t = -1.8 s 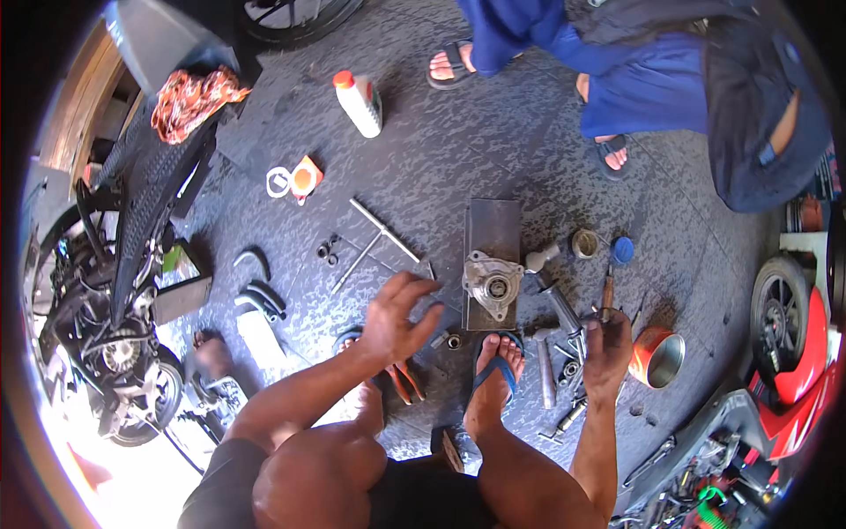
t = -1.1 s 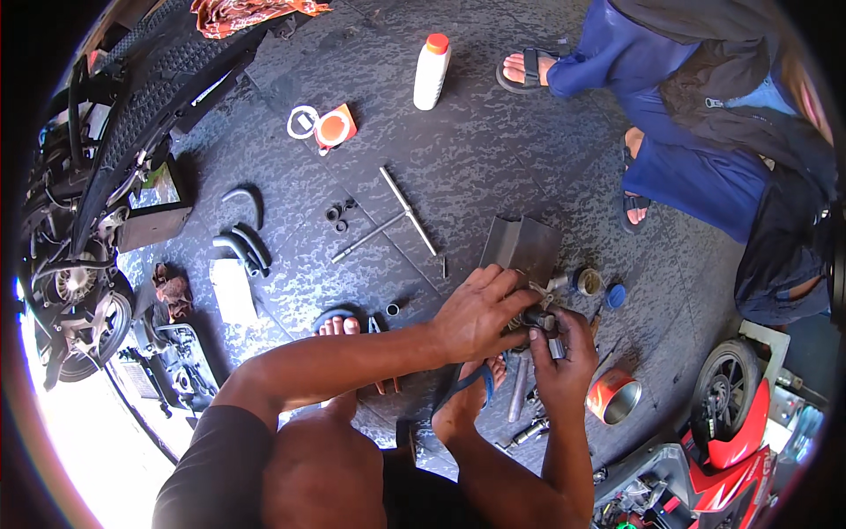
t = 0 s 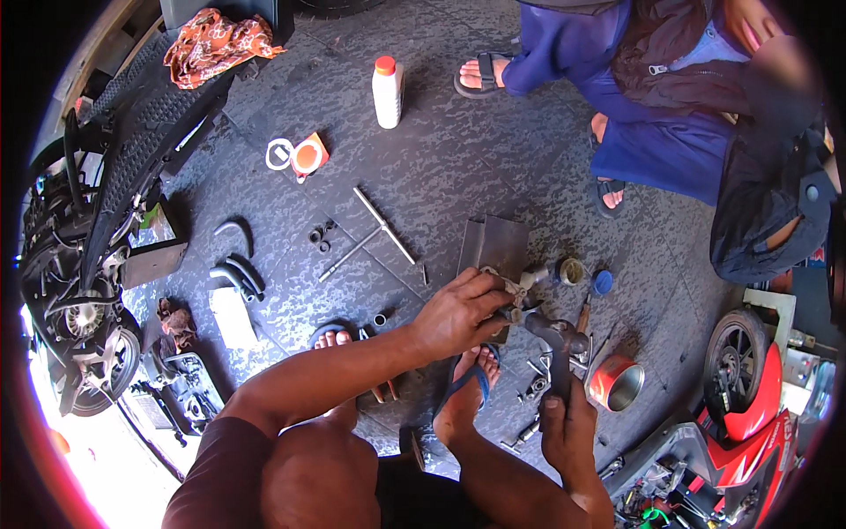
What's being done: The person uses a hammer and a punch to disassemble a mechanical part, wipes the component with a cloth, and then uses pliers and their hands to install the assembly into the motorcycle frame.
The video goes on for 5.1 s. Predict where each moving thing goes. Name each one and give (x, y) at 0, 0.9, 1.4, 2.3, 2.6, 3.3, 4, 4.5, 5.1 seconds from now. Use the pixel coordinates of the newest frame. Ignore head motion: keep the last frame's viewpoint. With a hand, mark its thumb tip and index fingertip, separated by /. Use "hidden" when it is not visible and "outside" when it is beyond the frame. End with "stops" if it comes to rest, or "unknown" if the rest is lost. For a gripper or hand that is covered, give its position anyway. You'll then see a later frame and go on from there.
metal pump housing with shaft: (502, 294) (501, 289) (489, 305) (493, 326) (479, 335) (464, 334) (448, 342) (449, 330) (459, 340)
ball-peen hammer with dark handle: (560, 362) (601, 379) (527, 354) (499, 403) hidden hidden hidden hidden hidden
left hand: (498, 324)/(511, 298) (498, 320)/(508, 295) (502, 319)/(501, 294) (464, 331)/(484, 310) (459, 327)/(478, 313) (421, 284)/(481, 300) (430, 279)/(473, 326) (418, 279)/(465, 306) (443, 301)/(456, 312)
right hand: (549, 396)/(557, 376) (573, 407)/(577, 386) (521, 374)/(526, 373) (481, 349)/(505, 313) (468, 364)/(494, 322) (466, 366)/(495, 324) (473, 367)/(478, 351) (474, 364)/(477, 332) (464, 363)/(469, 324)

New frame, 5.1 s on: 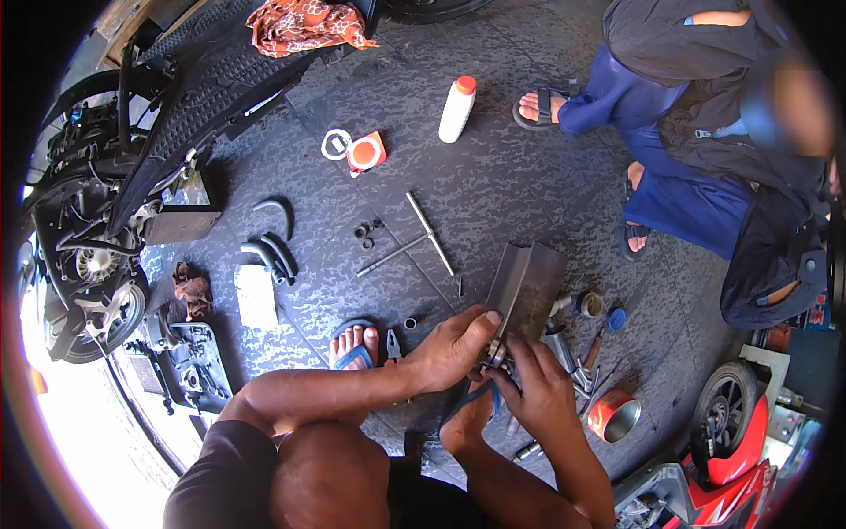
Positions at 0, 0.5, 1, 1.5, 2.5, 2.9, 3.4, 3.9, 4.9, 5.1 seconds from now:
metal pump housing with shaft: (494, 352) (506, 351) (497, 430) (499, 380) (474, 357) (459, 352) (367, 288) (299, 267) (348, 268) (367, 262)
left hand: (494, 313)/(495, 326) (509, 369)/(507, 321) (465, 461)/(522, 442) (504, 340)/(495, 340) (457, 307)/(494, 332) (447, 308)/(473, 322) (324, 252)/(381, 262) (257, 247)/(306, 239) (307, 247)/(359, 246) (324, 236)/(379, 238)
right hand: (497, 373)/(511, 338) (497, 380)/(510, 346) (480, 440)/(468, 404) (484, 393)/(504, 359) (475, 387)/(492, 345) (471, 387)/(485, 356) (458, 420)/(462, 404) (433, 334)/(435, 322) (455, 252)/(455, 244) (452, 253)/(452, 245)

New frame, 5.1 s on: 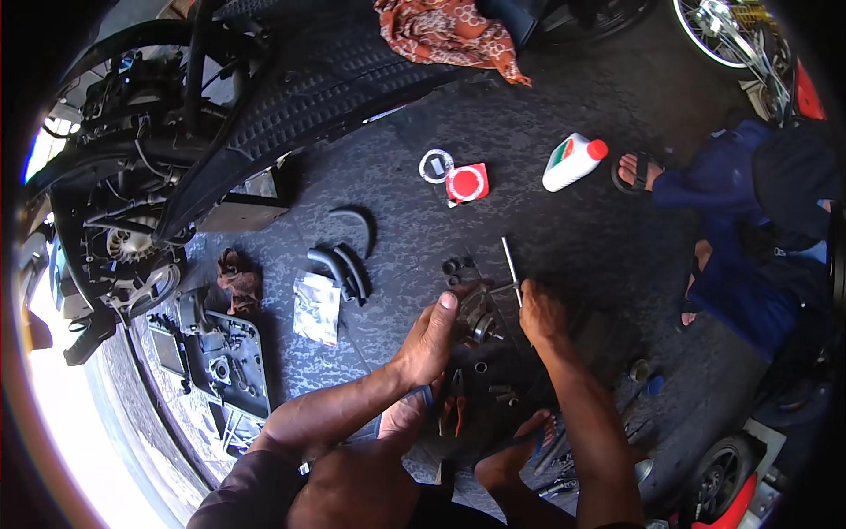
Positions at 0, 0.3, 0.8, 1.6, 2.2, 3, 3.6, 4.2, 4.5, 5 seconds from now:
metal pump housing with shaft: (475, 319) (486, 318) (465, 309) (468, 311) (517, 320) (534, 334) (536, 333) (630, 314) (626, 322) (630, 323)
left hand: (445, 292)/(480, 287) (461, 295)/(494, 286) (432, 277)/(470, 279) (444, 285)/(471, 286) (523, 327)/(507, 299) (542, 346)/(525, 307) (543, 342)/(528, 304) (657, 308)/(642, 299) (653, 318)/(641, 310) (662, 314)/(639, 311)
right hand: (527, 300)/(528, 291) (532, 300)/(533, 296) (528, 299)/(529, 295) (535, 302)/(538, 288) (535, 365)/(552, 339) (538, 373)/(550, 356) (556, 387)/(568, 361) (572, 430)/(582, 427) (560, 443)/(571, 439) (552, 439)/(563, 439)

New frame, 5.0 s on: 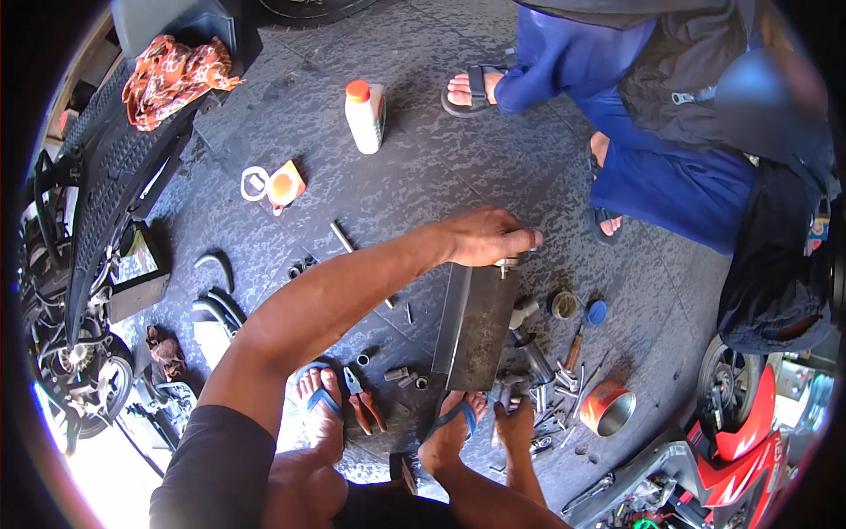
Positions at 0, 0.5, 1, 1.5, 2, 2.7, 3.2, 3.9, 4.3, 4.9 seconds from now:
ball-peen hammer with dark handle: (505, 397) (515, 398) (542, 315) (539, 314) (540, 314) (539, 314) (535, 316) (542, 315) (542, 313) (548, 320)
right hand: (502, 402)/(516, 398) (508, 414)/(518, 405) (539, 346)/(554, 317) (534, 346)/(549, 317) (534, 346)/(548, 316) (534, 346)/(548, 317) (529, 347)/(543, 321) (535, 343)/(546, 316) (534, 340)/(549, 313) (531, 347)/(545, 320)

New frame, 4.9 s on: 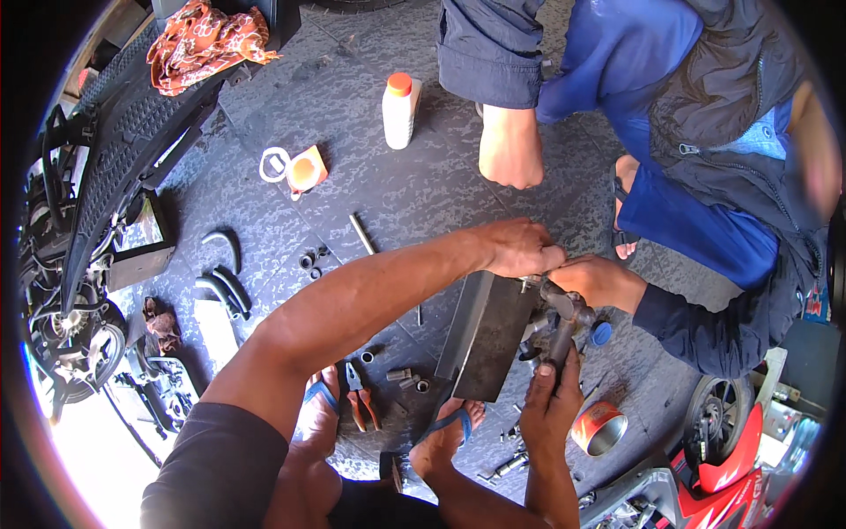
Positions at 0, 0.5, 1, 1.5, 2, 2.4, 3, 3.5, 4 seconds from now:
metal pump housing with shaft: (533, 279) (534, 277) (533, 277) (563, 252) stops
ball-peen hammer with dark handle: (562, 339) (554, 338) (563, 339) (592, 381) (579, 394) (611, 442) (545, 421) (501, 423) (501, 423)
T-handle socket wrench: (364, 235) (364, 235) (364, 235) (364, 235) (366, 249) (373, 253) (434, 291) (349, 298) (333, 342)
left hand: (556, 260)/(549, 262) (555, 259)/(552, 261) (558, 260)/(552, 259) (409, 225)/(397, 225) (358, 258)/(357, 242) (390, 264)/(387, 258) (466, 311)/(459, 293) (377, 308)/(360, 314) (363, 356)/(353, 330)
right hand: (542, 364)/(557, 337) (537, 366)/(554, 339) (548, 360)/(567, 334) (577, 396)/(584, 378) (567, 413)/(572, 395) (590, 456)/(596, 439) (532, 434)/(542, 423) (404, 392)/(397, 373) (394, 386)/(400, 368)

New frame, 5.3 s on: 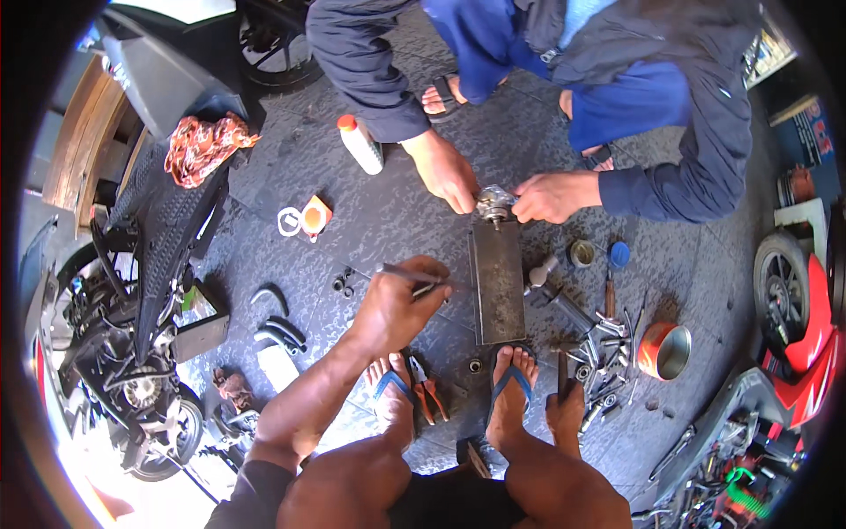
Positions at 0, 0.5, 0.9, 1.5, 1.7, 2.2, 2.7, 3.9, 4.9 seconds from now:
ball-peen hammer with dark handle: (563, 370) (605, 329) (622, 321) (631, 310) (642, 299) (721, 233) (715, 244) (643, 248) (632, 250)
T-handle socket wrench: (407, 279) (473, 217) (488, 198) (487, 199) (492, 198) (490, 202) (484, 195) (499, 209) (488, 206)
left hand: (447, 290)/(441, 276) (499, 222)/(492, 214) (517, 204)/(498, 203) (520, 203)/(497, 201) (519, 206)/(501, 203) (521, 211)/(512, 201) (517, 202)/(500, 199) (517, 214)/(511, 211) (519, 216)/(513, 202)
right hand: (554, 396)/(569, 384) (593, 356)/(598, 344) (612, 354)/(615, 336) (624, 349)/(626, 327) (637, 346)/(637, 317) (673, 316)/(672, 273) (696, 317)/(695, 271) (640, 309)/(655, 271) (634, 314)/(638, 282)

